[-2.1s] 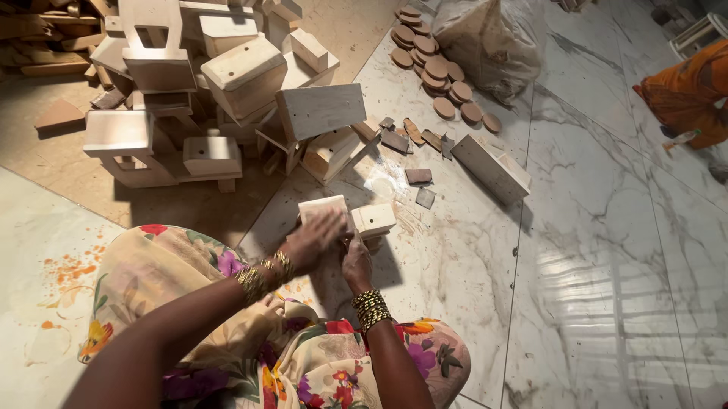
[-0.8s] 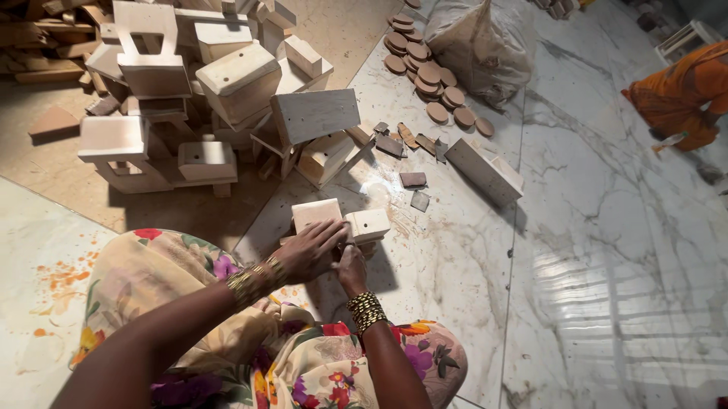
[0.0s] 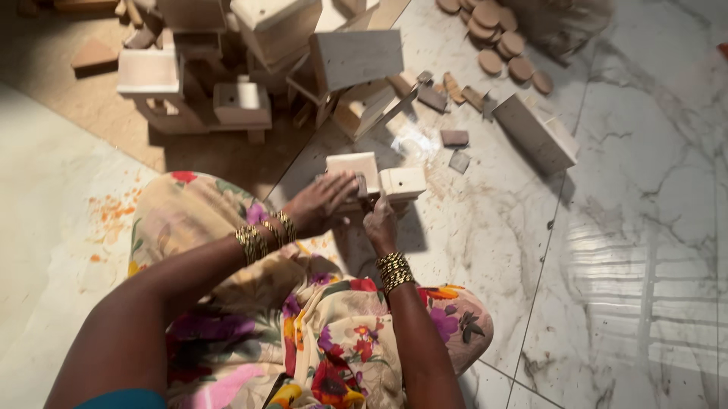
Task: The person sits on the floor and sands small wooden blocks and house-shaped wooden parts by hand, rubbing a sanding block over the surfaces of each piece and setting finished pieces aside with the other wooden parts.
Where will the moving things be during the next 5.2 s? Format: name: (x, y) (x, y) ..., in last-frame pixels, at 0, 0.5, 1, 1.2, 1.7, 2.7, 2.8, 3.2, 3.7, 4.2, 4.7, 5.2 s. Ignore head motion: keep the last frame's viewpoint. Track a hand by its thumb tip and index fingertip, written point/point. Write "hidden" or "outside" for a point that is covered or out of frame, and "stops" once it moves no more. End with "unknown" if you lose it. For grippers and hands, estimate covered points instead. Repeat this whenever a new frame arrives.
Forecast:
dark sandpaper piece: (357, 185) (371, 191) (368, 182) (420, 189) (437, 173) (450, 185) (451, 187) (457, 192) (411, 205) (427, 203) (375, 221) hidden
left hand: (351, 224)/(355, 180) (351, 217)/(372, 187) (360, 195)/(361, 171) (392, 196)/(390, 168) (371, 174)/(387, 150) (369, 176)/(387, 143) (372, 176)/(390, 138) (371, 174)/(389, 138) (388, 194)/(385, 140) (392, 195)/(384, 138) (392, 185)/(381, 136) (393, 170)/(378, 130)
right hand: (374, 218)/(383, 192) (375, 202)/(383, 182) (389, 196)/(387, 182) (424, 189)/(426, 182) (427, 170)/(448, 165) (408, 176)/(422, 154) (397, 188)/(402, 158) (451, 198)/(461, 190) (421, 185)/(416, 186) (421, 197)/(417, 203) (367, 211)/(367, 213) (378, 186)/(383, 176)

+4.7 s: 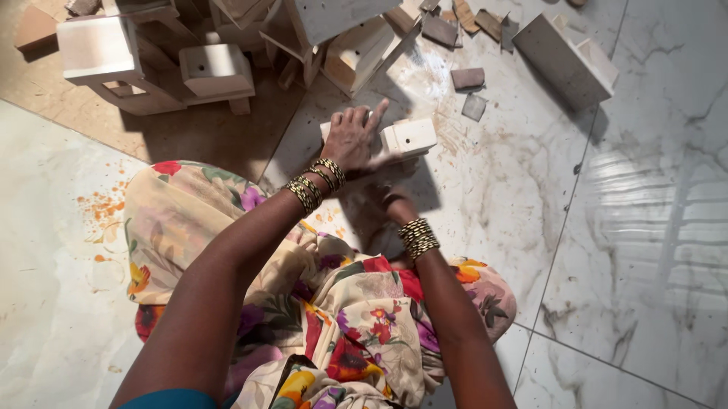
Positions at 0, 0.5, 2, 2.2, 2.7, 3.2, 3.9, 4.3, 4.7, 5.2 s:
wooden toy truck body: (380, 141) (383, 139) (381, 169) (381, 173) (378, 175) (367, 173) (366, 158) (384, 169) (381, 168) (375, 163)
dark sandpaper piece: (381, 191) hidden (408, 156) (452, 158) (425, 174) (387, 177) (360, 150) (377, 132) hidden hidden
left hand: (396, 154)/(379, 96) (396, 139)/(374, 91) (399, 137)/(387, 108) (397, 134)/(387, 112) (396, 135)/(384, 117) (392, 135)/(386, 110) (364, 157)/(370, 153) (387, 150)/(378, 105) (388, 141)/(384, 113) (394, 172)/(393, 135)
right hand: (372, 182)/(372, 183) (381, 155)/(386, 141) (410, 154)/(412, 152) (457, 154)/(459, 154) (421, 170)/(426, 174) (392, 171)/(396, 174) (381, 172)/(375, 172) (374, 171)/(368, 153) (363, 174)/(360, 164) (357, 172)/(360, 161)

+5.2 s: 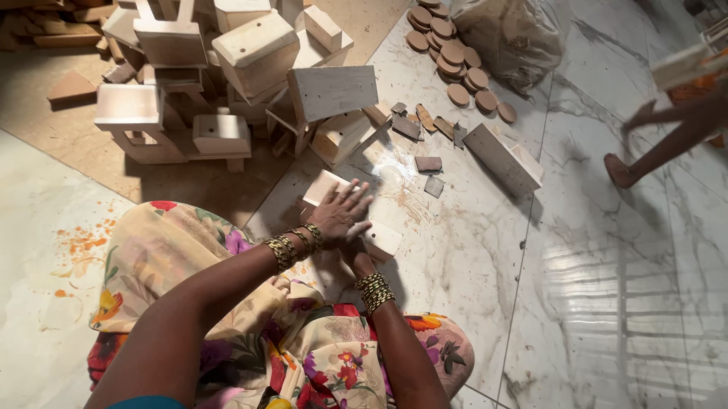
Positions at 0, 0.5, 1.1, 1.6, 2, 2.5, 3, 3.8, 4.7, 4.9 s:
wooden toy truck body: (350, 219) (351, 218) (348, 214) (386, 199) (392, 212) (383, 217) (388, 216) (376, 217) (371, 221) (382, 219)
left hand: (366, 225)/(367, 195) (360, 223)/(360, 190) (323, 177)/(321, 167) (360, 192)/(368, 182) (388, 221)/(396, 212) (372, 208)/(361, 200) (377, 209)/(382, 201) (357, 233)/(358, 232) (389, 242)/(398, 242) (374, 212)/(389, 201)
right hand: (334, 226)/(337, 217) (334, 230)/(332, 227) (357, 204)/(350, 204) (434, 202)/(410, 193) (425, 201)/(425, 191) (421, 199)/(415, 188) (424, 200)/(419, 189) (416, 203)/(413, 195) (409, 207)/(406, 201) (429, 204)/(420, 199)

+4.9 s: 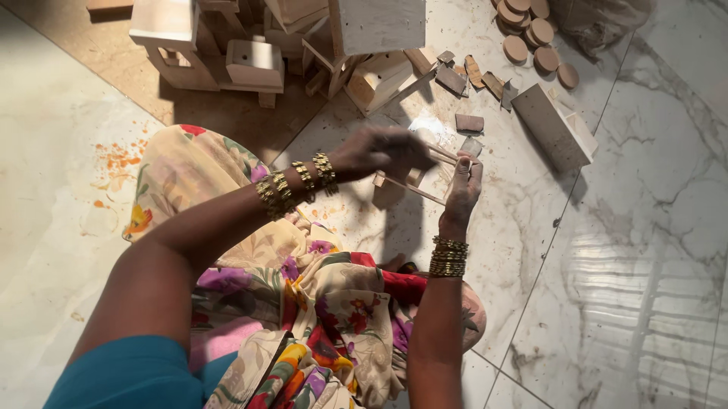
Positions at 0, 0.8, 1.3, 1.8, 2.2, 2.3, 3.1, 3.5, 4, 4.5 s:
wooden toy truck body: (412, 170) (400, 171) (399, 167) (381, 172) (392, 158) (393, 156) (401, 151) (402, 151) (381, 152) (376, 145)
dark sandpaper piece: hidden (378, 148) (362, 158) (347, 168) (347, 142) (346, 145) (414, 157) (459, 166) (435, 159) (431, 161)
left hand: (405, 158)/(423, 148) (377, 150)/(390, 138) (369, 157)/(376, 151) (349, 169)/(352, 168) (334, 135)/(351, 127) (335, 138)/(353, 130) (405, 156)/(413, 140) (386, 192)/(408, 144) (378, 175)/(379, 123) (364, 164)/(386, 107)
right hand: (466, 158)/(457, 152) (431, 159)/(437, 152) (420, 156)/(427, 149) (389, 165)/(406, 143) (364, 185)/(391, 148) (360, 187)/(385, 148) (410, 168)/(413, 156) (459, 170)/(474, 157) (434, 154)/(447, 153) (425, 160)/(441, 159)

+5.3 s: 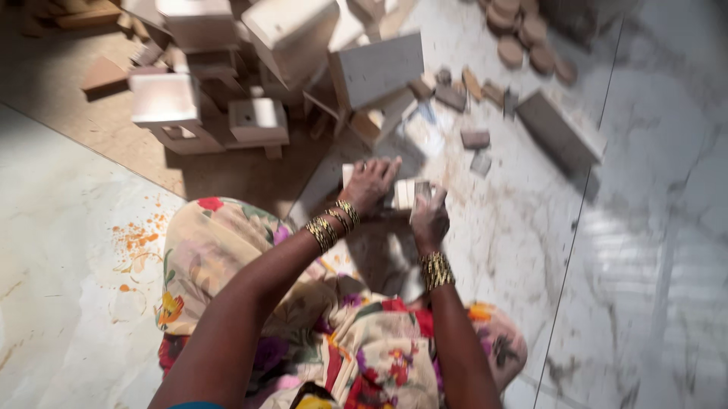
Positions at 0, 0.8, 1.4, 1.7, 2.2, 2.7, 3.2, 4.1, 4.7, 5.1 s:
wooden toy truck body: (390, 193) (388, 197) (391, 194) (391, 195) (394, 197) (376, 185) (375, 183) (375, 179) (377, 191) (378, 194)
dark sandpaper piece: (423, 192) (437, 197) (424, 195) (426, 196) (445, 211) (425, 207) (398, 206) (380, 226) (400, 175) (409, 193)
left hand: (381, 185)/(400, 153) (386, 213)/(393, 160) (383, 202)/(393, 163) (387, 191)/(399, 155) (387, 215)/(392, 163) (366, 177)/(378, 143) (364, 177)/(376, 141) (368, 195)/(376, 138) (368, 211)/(388, 155) (370, 204)/(390, 155)
right hand: (421, 194)/(439, 184) (434, 193)/(447, 184) (422, 196)/(437, 179) (425, 199)/(440, 187) (443, 208)/(451, 202) (425, 204)/(435, 196) (397, 203)/(408, 206) (389, 206)/(387, 202) (403, 178)/(409, 168) (395, 174)/(396, 183)

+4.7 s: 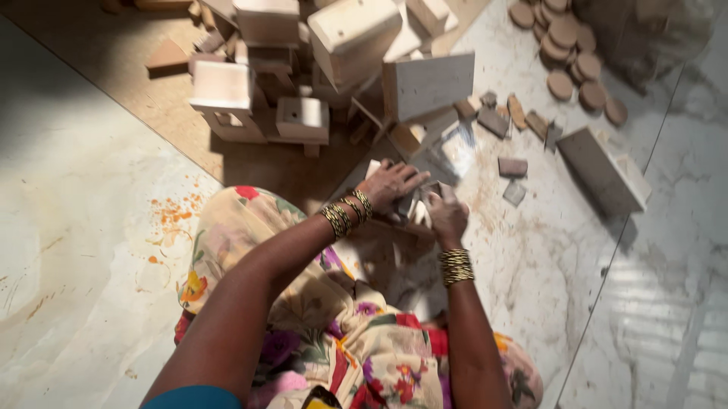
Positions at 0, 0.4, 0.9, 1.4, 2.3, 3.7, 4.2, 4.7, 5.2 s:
dark sandpaper piece: (433, 192) (440, 211) (456, 213) (449, 226) hidden (432, 211) (442, 215) (452, 218) (456, 211)
left hand: (397, 223)/(427, 170) (400, 216)/(428, 170) (397, 224)/(429, 175) (397, 227)/(427, 175) (419, 225)/(432, 170) (419, 208)/(417, 165) stops
right hand: (437, 195)/(444, 186) (430, 191)/(429, 199) (452, 193)/(443, 207) (440, 212)/(440, 212) (431, 213)/(438, 204) (434, 234)/(434, 207) (433, 231)/(436, 203) (449, 234)/(456, 208) (443, 227)/(458, 207)

